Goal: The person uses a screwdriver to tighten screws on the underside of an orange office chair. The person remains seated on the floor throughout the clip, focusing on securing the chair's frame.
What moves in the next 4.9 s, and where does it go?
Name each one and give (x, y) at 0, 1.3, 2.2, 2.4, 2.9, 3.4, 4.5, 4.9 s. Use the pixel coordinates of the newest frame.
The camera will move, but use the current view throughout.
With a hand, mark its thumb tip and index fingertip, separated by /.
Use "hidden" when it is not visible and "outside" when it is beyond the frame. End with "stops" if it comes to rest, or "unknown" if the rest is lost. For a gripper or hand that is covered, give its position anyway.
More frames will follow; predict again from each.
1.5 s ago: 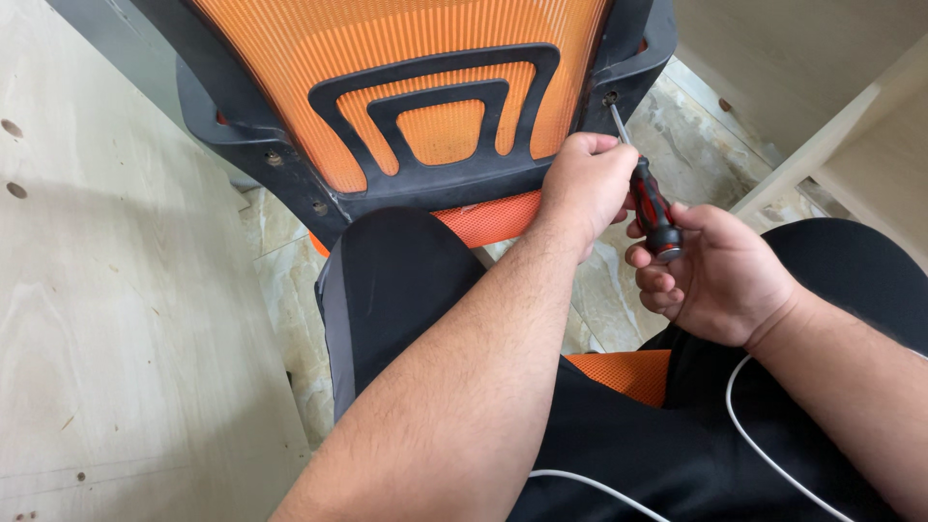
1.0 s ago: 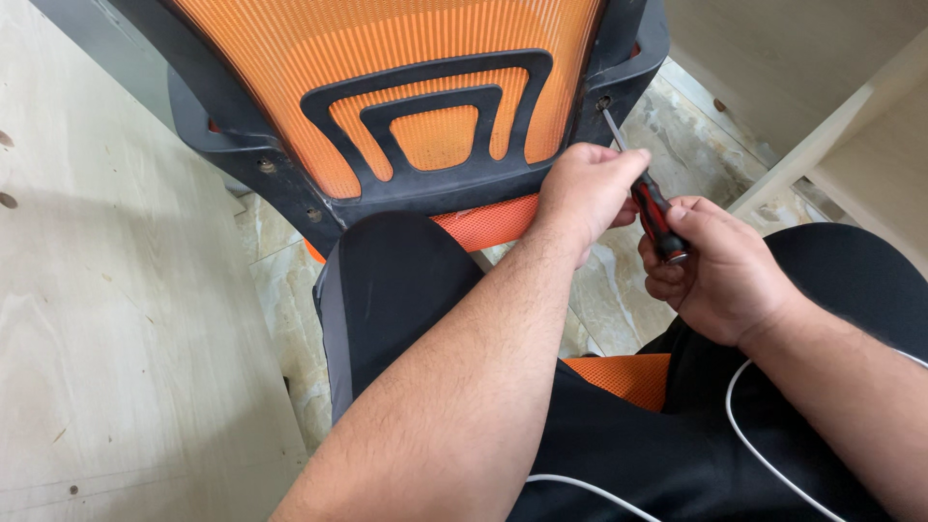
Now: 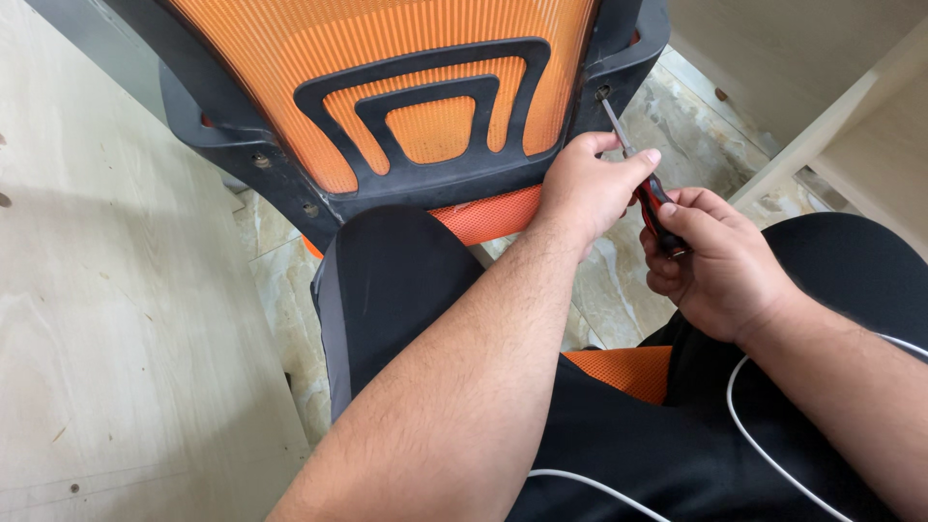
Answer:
left hand: (653, 158)/(616, 146) (650, 158)/(626, 174) (656, 158)/(626, 177) (649, 156)/(627, 173) (646, 153)/(637, 180) (639, 148)/(637, 163) (648, 145)/(633, 179) (650, 145)/(634, 176)
right hand: (667, 201)/(654, 202) (657, 210)/(641, 222) (664, 205)/(641, 227) (669, 207)/(623, 232) (677, 205)/(651, 219) (685, 202)/(638, 216) (684, 202)/(654, 215) (678, 209)/(638, 228)

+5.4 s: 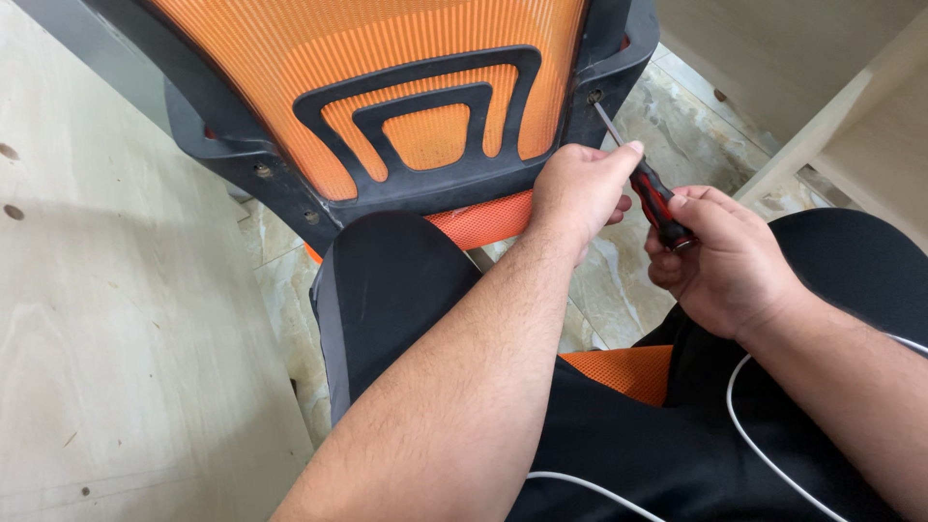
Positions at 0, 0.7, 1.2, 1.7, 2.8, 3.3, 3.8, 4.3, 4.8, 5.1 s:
right hand: (682, 199)/(665, 203) (663, 189)/(629, 213) (670, 202)/(632, 215) (672, 209)/(639, 218) (668, 208)/(657, 202) (663, 211)/(645, 207) (664, 209)/(650, 205) (664, 211)/(648, 208) (670, 200)/(647, 208) (670, 206)/(648, 206)

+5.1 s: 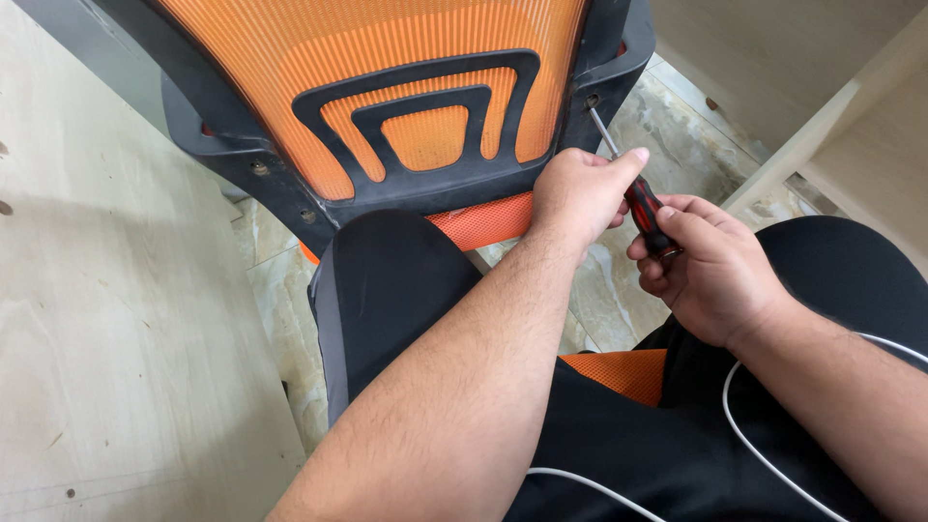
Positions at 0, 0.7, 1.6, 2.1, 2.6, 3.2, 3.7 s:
right hand: (670, 211)/(648, 211) (662, 212)/(654, 203) (656, 207)/(642, 206) (657, 207)/(646, 205) (655, 208)/(643, 204) (665, 187)/(627, 211) (669, 198)/(639, 209)

